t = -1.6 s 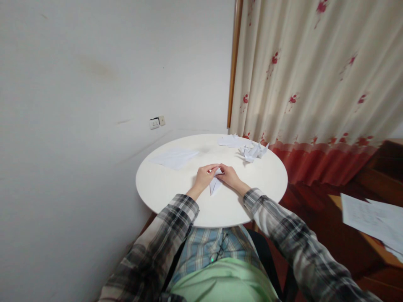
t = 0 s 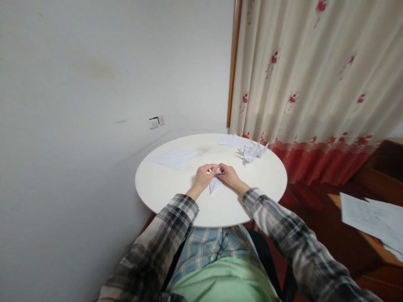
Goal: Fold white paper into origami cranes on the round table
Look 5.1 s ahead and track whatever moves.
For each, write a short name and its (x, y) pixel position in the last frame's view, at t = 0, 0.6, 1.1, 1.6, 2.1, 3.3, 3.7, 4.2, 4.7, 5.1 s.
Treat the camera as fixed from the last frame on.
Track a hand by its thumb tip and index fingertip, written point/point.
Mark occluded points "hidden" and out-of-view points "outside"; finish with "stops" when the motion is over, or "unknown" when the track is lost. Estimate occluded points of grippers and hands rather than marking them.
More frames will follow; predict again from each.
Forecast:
partly folded white paper crane: (215, 180) (216, 176) (217, 175) (218, 176) (221, 172) (220, 176) (219, 177) (217, 177) (220, 173) (221, 174)
left hand: (216, 168)/(219, 168) (216, 169)/(215, 160) (213, 174)/(216, 167) (213, 175)/(219, 174) (217, 177)/(221, 176) (214, 176)/(216, 175) (213, 175)/(215, 174) (213, 175)/(216, 175) (214, 176)/(217, 175) (215, 176)/(220, 176)
right hand: (217, 175)/(216, 170) (217, 175)/(218, 170) (220, 173)/(219, 166) (222, 173)/(221, 162) (224, 171)/(222, 165) (224, 172)/(221, 172) (225, 172)/(221, 172) (225, 172)/(222, 169) (228, 171)/(224, 168) (224, 172)/(225, 168)

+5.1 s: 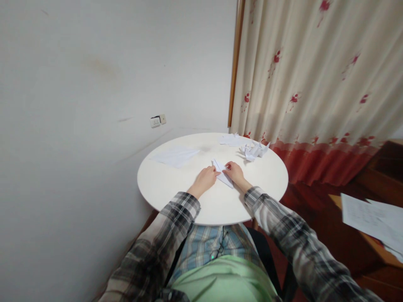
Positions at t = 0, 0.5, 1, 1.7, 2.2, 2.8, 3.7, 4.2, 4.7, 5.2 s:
right hand: (225, 171)/(226, 167) (224, 171)/(226, 167) (226, 171)/(226, 167) (228, 171)/(226, 167) (231, 171)/(226, 167) (227, 170)/(224, 169) (225, 175)/(222, 175) stops

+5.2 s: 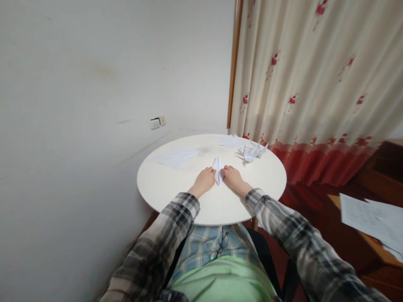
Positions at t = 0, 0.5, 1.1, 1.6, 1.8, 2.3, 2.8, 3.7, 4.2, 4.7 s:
right hand: (226, 175)/(223, 175) (224, 174)/(222, 174) (224, 174)/(222, 173) (221, 174)/(218, 171) (216, 174)/(216, 167) (214, 178)/(217, 169) (222, 171)/(218, 171) (222, 177)/(219, 174) stops

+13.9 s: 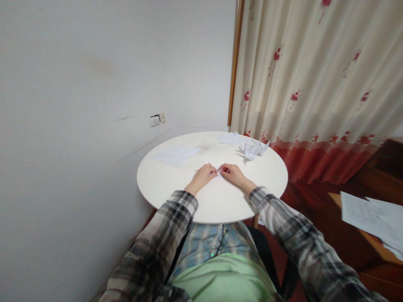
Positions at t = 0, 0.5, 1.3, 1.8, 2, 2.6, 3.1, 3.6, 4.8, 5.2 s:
left hand: (217, 174)/(217, 174) (216, 172)/(217, 173) (215, 172)/(217, 168) (214, 172)/(214, 167) (214, 172)/(214, 167) (216, 174)/(218, 170) (209, 171)/(213, 171) (214, 172)/(214, 168) stops

